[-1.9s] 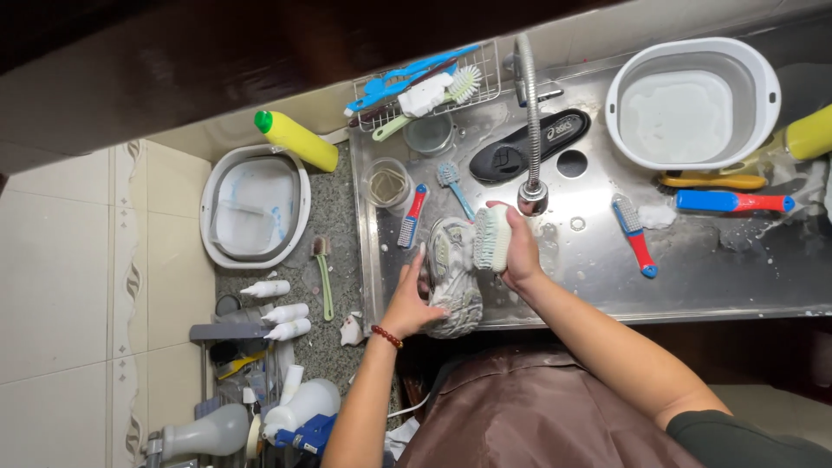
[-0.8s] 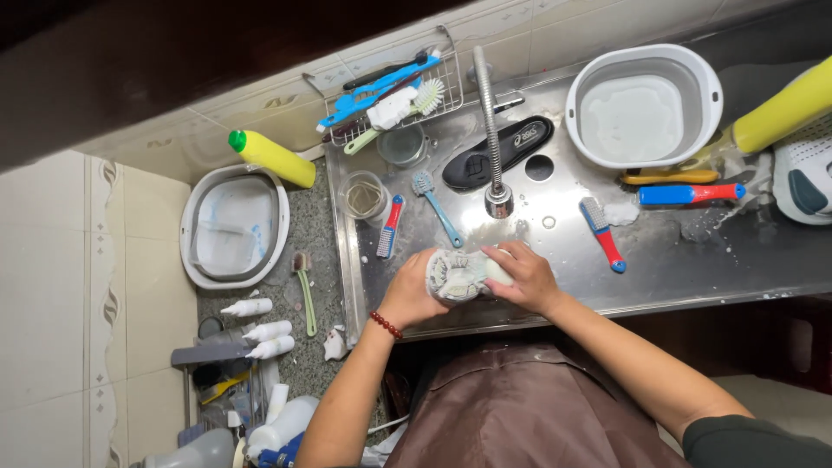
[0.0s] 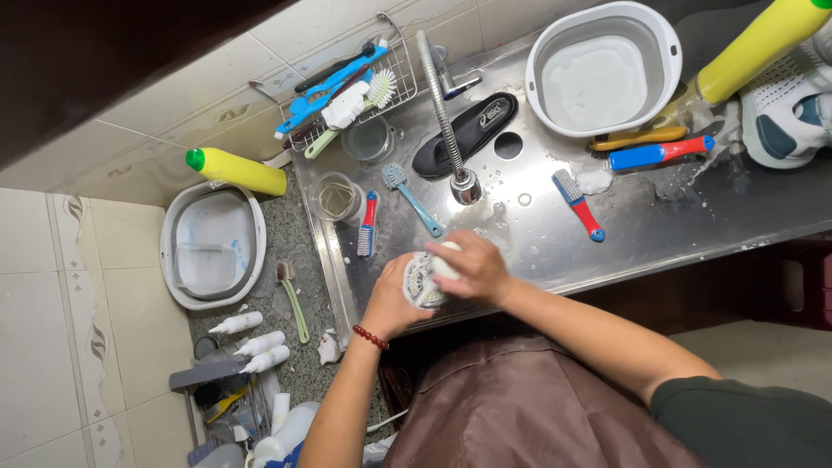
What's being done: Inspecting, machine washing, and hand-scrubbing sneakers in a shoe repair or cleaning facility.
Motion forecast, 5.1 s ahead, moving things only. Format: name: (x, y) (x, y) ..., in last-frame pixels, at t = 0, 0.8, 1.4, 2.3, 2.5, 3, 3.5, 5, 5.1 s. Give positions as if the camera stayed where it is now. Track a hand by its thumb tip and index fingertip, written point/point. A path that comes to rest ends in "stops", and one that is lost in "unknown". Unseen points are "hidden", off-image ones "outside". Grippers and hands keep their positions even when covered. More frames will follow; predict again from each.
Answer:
white and grey sneaker: (421, 278) (438, 282) (424, 286) (446, 272) (444, 275) (465, 242) (458, 241) (449, 264) (449, 263)
white handheld scrub brush: (445, 261) (466, 252) (444, 255) (485, 255) (456, 265) (494, 240) (481, 241) (478, 264) (477, 255)
left hand: (432, 311)/(419, 257) (429, 317)/(423, 262) (425, 316)/(410, 266) (439, 302)/(429, 258) (465, 300)/(452, 246) (480, 273)/(459, 224) (473, 265)/(451, 224) (450, 296)/(443, 244) (457, 297)/(448, 242)
right hand: (441, 276)/(436, 243) (456, 268)/(451, 232) (441, 257)/(447, 222) (466, 264)/(469, 236) (450, 272)/(453, 239) (484, 248)/(489, 220) (472, 248)/(473, 218) (469, 291)/(463, 248) (474, 278)/(466, 236)

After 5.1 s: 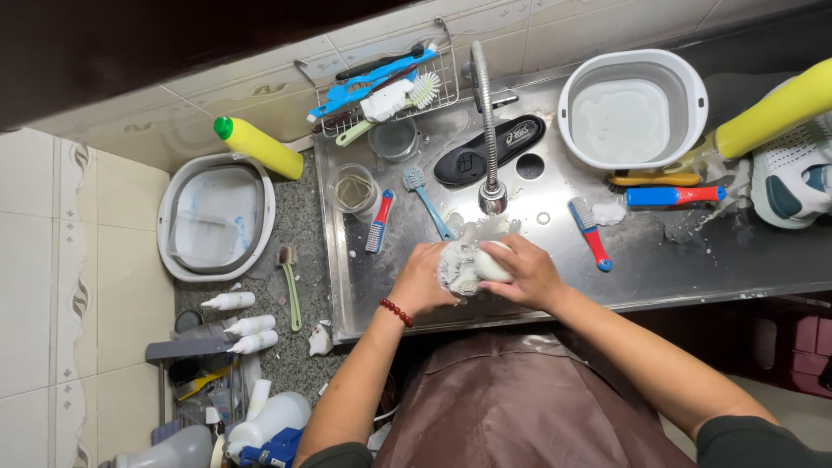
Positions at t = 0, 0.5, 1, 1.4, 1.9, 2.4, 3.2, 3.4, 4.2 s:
white and grey sneaker: (459, 266) (451, 266) (444, 279) (445, 278) (457, 279) (454, 283) (476, 257) (487, 245) (490, 244)
white handheld scrub brush: (490, 263) (478, 274) (471, 265) (470, 266) (497, 260) (478, 265) (507, 263) (509, 243) (510, 248)
left hand: (462, 301)/(461, 246) (453, 300)/(454, 247) (456, 312)/(444, 256) (455, 313)/(442, 260) (449, 314)/(442, 266) (461, 315)/(458, 259) (480, 296)/(473, 238) (499, 276)/(477, 232) (497, 276)/(491, 227)
right hand: (483, 285)/(483, 242) (468, 300)/(465, 262) (460, 290)/(469, 251) (468, 273)/(476, 240) (484, 277)/(488, 243) (474, 284)/(471, 248) (495, 278)/(497, 242) (500, 262)/(504, 226) (504, 254)/(509, 217)

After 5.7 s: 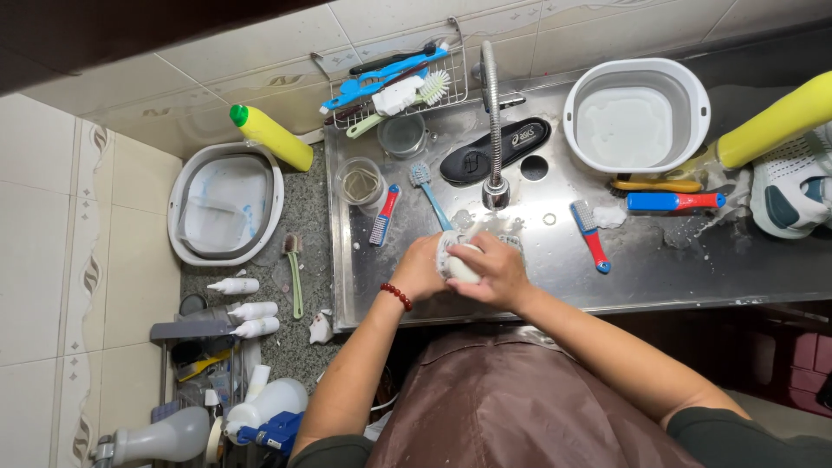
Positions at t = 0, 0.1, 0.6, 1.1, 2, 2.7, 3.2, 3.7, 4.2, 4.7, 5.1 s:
white and grey sneaker: (447, 252) (454, 258) (445, 257) (456, 258) (443, 258) (447, 262) (445, 262) (452, 256) (467, 265) (476, 257) (470, 274)
white handheld scrub brush: (462, 266) (481, 249) (460, 258) (483, 243) (469, 260) (473, 256) (462, 243) (459, 271) (491, 244) (468, 272) (488, 246)
left hand: (459, 282)/(459, 244) (456, 290)/(456, 243) (454, 279)/(456, 239) (455, 288)/(456, 239) (448, 286)/(443, 239) (454, 295)/(451, 241) (459, 293)/(450, 239) (460, 286)/(454, 244) (479, 299)/(468, 250) (469, 288)/(471, 254) (480, 303)/(472, 259)
right hand: (450, 281)/(450, 248) (465, 266)/(466, 235) (451, 266)/(456, 236) (472, 258)/(473, 230) (458, 282)/(457, 250) (460, 274)/(463, 241) (454, 259)/(459, 229) (449, 286)/(452, 253) (478, 266)/(479, 237) (462, 280)/(467, 245) (472, 271)/(472, 241)

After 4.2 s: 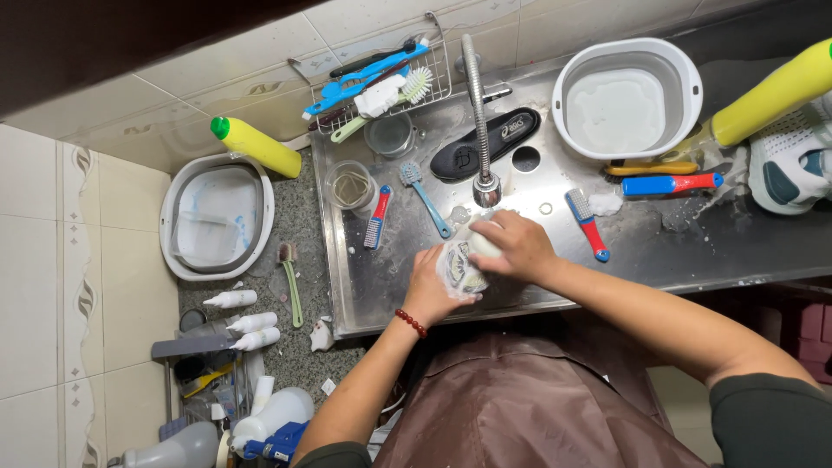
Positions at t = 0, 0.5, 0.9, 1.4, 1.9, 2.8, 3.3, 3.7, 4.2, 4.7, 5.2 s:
white and grey sneaker: (462, 265) (470, 256) (465, 274) (460, 257) (467, 260) (457, 268) (448, 265) (446, 270) (437, 289) (458, 278) (457, 273)
white handheld scrub brush: (484, 243) (461, 274) (480, 245) (460, 275) (498, 245) (475, 262) (477, 260) (486, 260) (446, 263) (501, 246) (496, 256)
left hand: (475, 298)/(461, 249) (465, 288)/(465, 253) (477, 302)/(466, 259) (466, 288)/(467, 255) (468, 292)/(455, 244) (474, 290)/(463, 244) (460, 294)/(448, 252) (452, 301)/(430, 258) (454, 310)/(435, 264) (447, 310)/(429, 267) (464, 306)/(445, 258)
right hand: (471, 266)/(471, 236) (455, 282)/(458, 246) (465, 272)/(463, 241) (453, 287)/(451, 253) (486, 252)/(488, 226) (460, 281)/(460, 249) (468, 267)/(470, 241) (477, 265)/(480, 244) (442, 265)/(443, 240) (487, 251)/(490, 230) (487, 266)/(488, 239)

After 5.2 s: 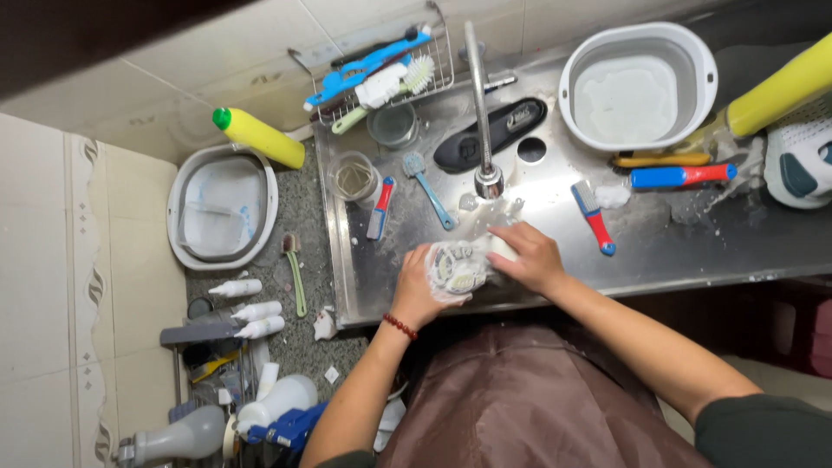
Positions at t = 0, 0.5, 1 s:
white and grey sneaker: (460, 265) (464, 232) (488, 230)
white handheld scrub brush: (501, 248) (467, 256) (523, 237)
left hand: (466, 298)/(448, 250) (470, 255)/(461, 224) (500, 266)/(470, 220)
right hand: (491, 259)/(493, 231) (461, 274)/(461, 241) (507, 243)/(518, 210)

